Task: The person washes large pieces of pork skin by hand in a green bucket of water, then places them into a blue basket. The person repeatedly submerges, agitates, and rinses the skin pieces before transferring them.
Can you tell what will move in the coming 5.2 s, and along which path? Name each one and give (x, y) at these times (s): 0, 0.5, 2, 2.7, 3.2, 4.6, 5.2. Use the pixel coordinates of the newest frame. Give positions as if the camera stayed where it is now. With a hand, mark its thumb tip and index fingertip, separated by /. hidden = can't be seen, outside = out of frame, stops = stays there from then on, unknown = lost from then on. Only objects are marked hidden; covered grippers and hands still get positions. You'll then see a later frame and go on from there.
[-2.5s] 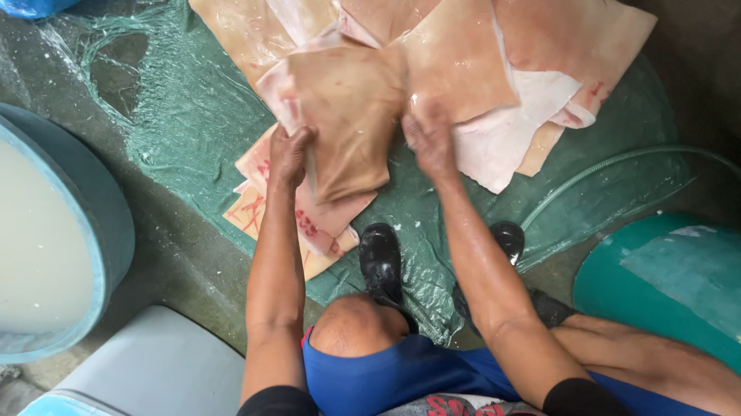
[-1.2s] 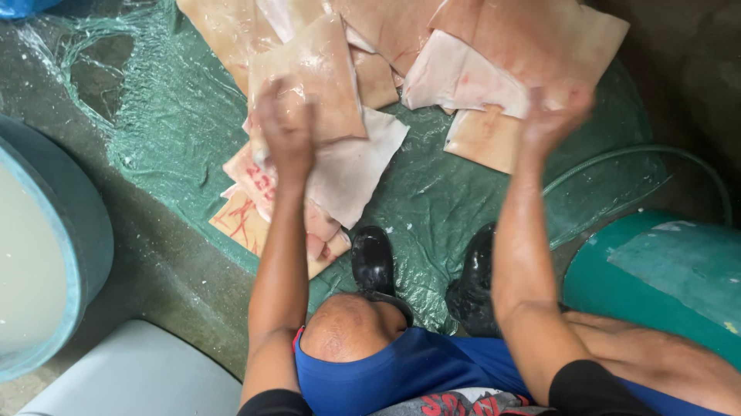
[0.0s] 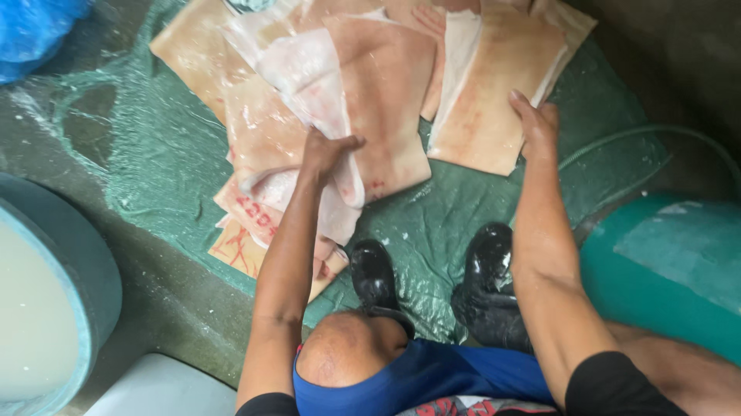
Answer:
pork skin with folded white flap: (359, 98) (379, 169) (410, 161) (314, 182) (261, 268) (267, 266) (278, 265)
rectangular orange-tan pork skin: (496, 92) (496, 85) (440, 164) stops
yellowish pork skin with red marks: (243, 251) (243, 251) (243, 251) (243, 251) hidden (305, 318) (318, 319)
left hand: (354, 138)/(340, 118) (366, 197)/(365, 180) (393, 189)/(381, 178) (317, 228)/(305, 216) (277, 281)/(266, 276) (286, 286)/(288, 276) (290, 281)/(296, 270)
right hand: (515, 96)/(520, 92) (499, 117)/(513, 100) (480, 97)/(483, 101) (377, 173)/(369, 152) (286, 258)/(299, 211) (273, 214)/(288, 190) (281, 226)/(291, 213)

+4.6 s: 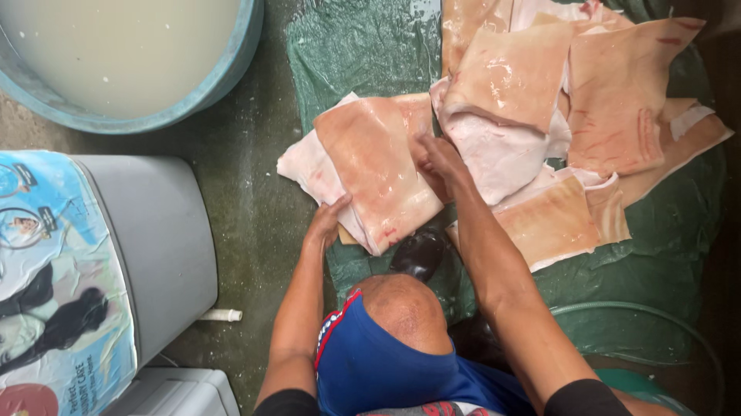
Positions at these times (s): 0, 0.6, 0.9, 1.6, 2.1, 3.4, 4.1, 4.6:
pork skin with folded white flap: (365, 171) (369, 179) (365, 177) (417, 138) outside outside outside outside
pork skin with red stamped numbers: (413, 121) (409, 130) (410, 133) (478, 99) outside outside outside hidden
left hand: (349, 198)/(349, 191) (349, 197)/(355, 193) (350, 203)/(352, 192) (370, 188)/(371, 162) (597, 395)/(588, 342) outside outside outside
right hand: (414, 143)/(431, 137) (407, 156)/(414, 154) (407, 169)/(396, 172) (471, 171)/(450, 126) outside/(711, 404) outside outside outside

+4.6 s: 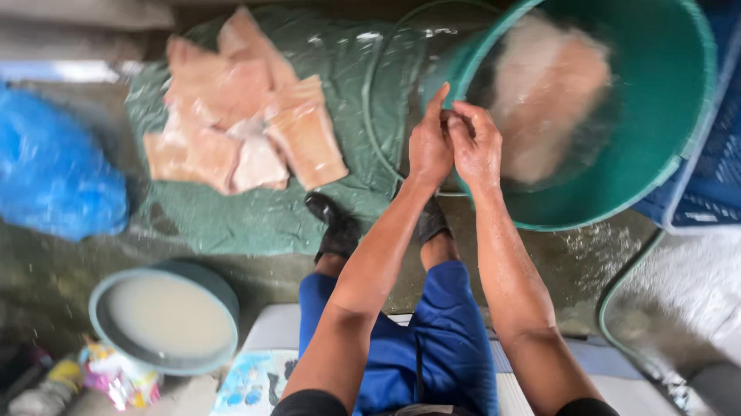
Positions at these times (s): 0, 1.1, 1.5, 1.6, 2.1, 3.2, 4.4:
white fatty pork skin: (258, 162) (232, 183) (212, 198) (212, 198) (212, 198) (212, 198) (217, 206)
rectangular orange-tan pork skin: (308, 141) (317, 145) (305, 146) (311, 142) (287, 142) (216, 163) (218, 183)
large pork skin with red scratches: (220, 87) (220, 87) (220, 87) (220, 87) (220, 87) (239, 91) (223, 153)
left hand: (451, 123)/(440, 88) (283, 178)/(275, 180) (306, 172)/(284, 174) (317, 170)/(294, 170) (301, 155)/(280, 155) (230, 185)/(232, 190) (233, 186)/(242, 195)
right hand: (454, 122)/(455, 109) (319, 135)/(334, 123) (318, 142)/(324, 122) (320, 140)/(330, 120) (288, 144)/(277, 123) (266, 90)/(267, 74) (220, 131)/(219, 103)

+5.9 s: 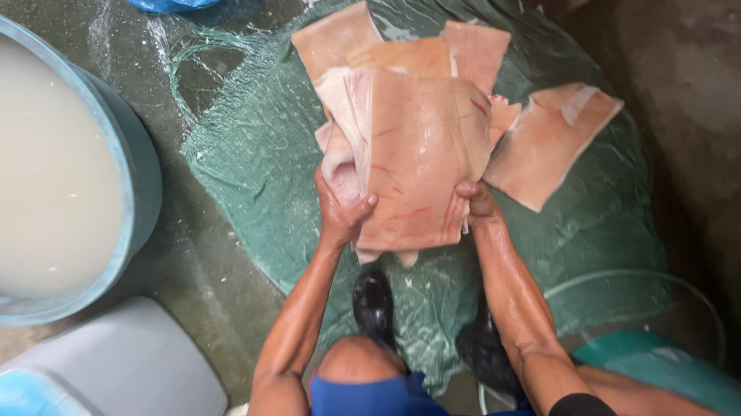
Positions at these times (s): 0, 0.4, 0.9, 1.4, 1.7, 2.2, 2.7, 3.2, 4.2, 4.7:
white fatty pork skin: (343, 171) (588, 306) hidden hidden outside hidden hidden hidden hidden hidden
rectangular orange-tan pork skin: (345, 98) (451, 53) outside outside outside hidden hidden hidden hidden hidden
large pork skin with red scratches: (419, 159) (515, 194) outside outside outside outside outside outside stops
pale rectangular pork skin with white edge: (336, 44) (336, 44) (336, 44) (336, 44) (336, 44) (336, 44) (336, 44) (336, 44) (336, 44) (352, 96)
left hand: (374, 196)/(333, 157) (446, 252)/(383, 157) outside outside outside outside outside outside (483, 224)/(484, 193) (339, 133)/(324, 119)
right hand: (460, 188)/(431, 161) (567, 262)/(523, 209) outside outside outside outside outside outside (506, 232)/(515, 210) (373, 126)/(408, 93)

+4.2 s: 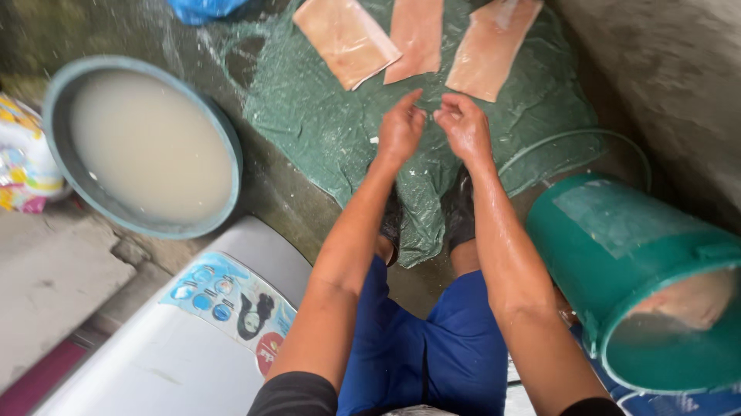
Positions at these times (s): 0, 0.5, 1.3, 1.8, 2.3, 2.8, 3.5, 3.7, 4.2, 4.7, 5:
pale rectangular pork skin with white edge: (346, 38) (348, 69) (412, 66) (424, 72) (502, 89) (490, 111) (534, 160) (589, 237) (657, 323) (655, 274) (661, 265)
narrow pink pork skin: (416, 37) (416, 37) (447, 34) (439, 14) (537, 39) (526, 56) hidden hidden hidden hidden hidden
pink pork skin with white patch: (492, 46) (492, 46) (492, 46) (492, 46) (553, 53) (543, 61) (628, 130) (714, 238) hidden hidden hidden
left hand: (423, 113)/(420, 92) (337, 94)/(326, 88) (379, 73)/(380, 69) (409, 75)/(400, 72) (479, 92)/(478, 85) (485, 104)/(482, 87) (560, 187)/(571, 158) (634, 283)/(652, 252) (710, 377)/(723, 361) (672, 319)/(709, 303) (645, 311)/(684, 309)
right hand: (440, 115)/(448, 100) (360, 82)/(381, 50) (418, 82)/(424, 76) (431, 78)/(434, 77) (503, 110)/(511, 101) (497, 119)/(507, 108) (568, 213)/(589, 205) (636, 311)/(659, 306) (699, 401)/(708, 398) (677, 347)/(716, 350) (657, 322)/(696, 330)

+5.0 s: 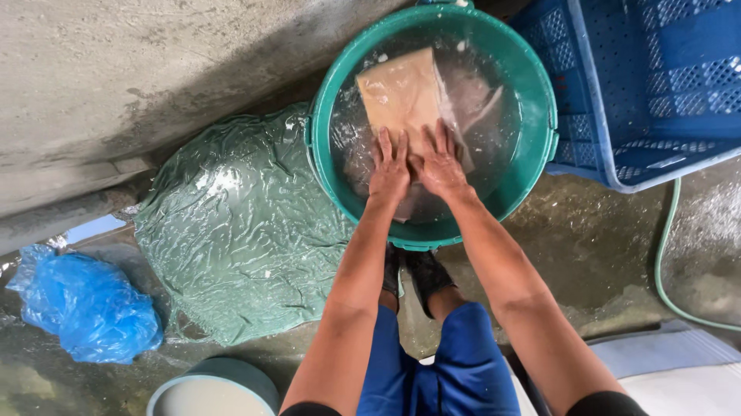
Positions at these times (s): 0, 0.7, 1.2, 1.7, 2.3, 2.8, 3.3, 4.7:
pale rectangular pork skin with white edge: (405, 104) (425, 116) (399, 176) (400, 201) (410, 200) (401, 207) (373, 191) hidden
pink pork skin with white patch: hidden hidden (366, 110) (366, 110) (366, 110) (366, 110) (353, 110) (380, 144)
left hand: (404, 163)/(401, 131) (419, 167)/(402, 149) (380, 172)/(379, 161) (374, 178)/(375, 174) (373, 172)/(378, 170) (382, 179)/(389, 174) (358, 188)/(357, 193) (367, 179)/(391, 179)
right hand: (410, 160)/(429, 124) (430, 155)/(436, 135) (419, 193)/(410, 178) (403, 194)/(393, 178) (415, 162)/(427, 161) (395, 183)/(396, 170) (364, 170)/(338, 141) (415, 163)/(413, 152)

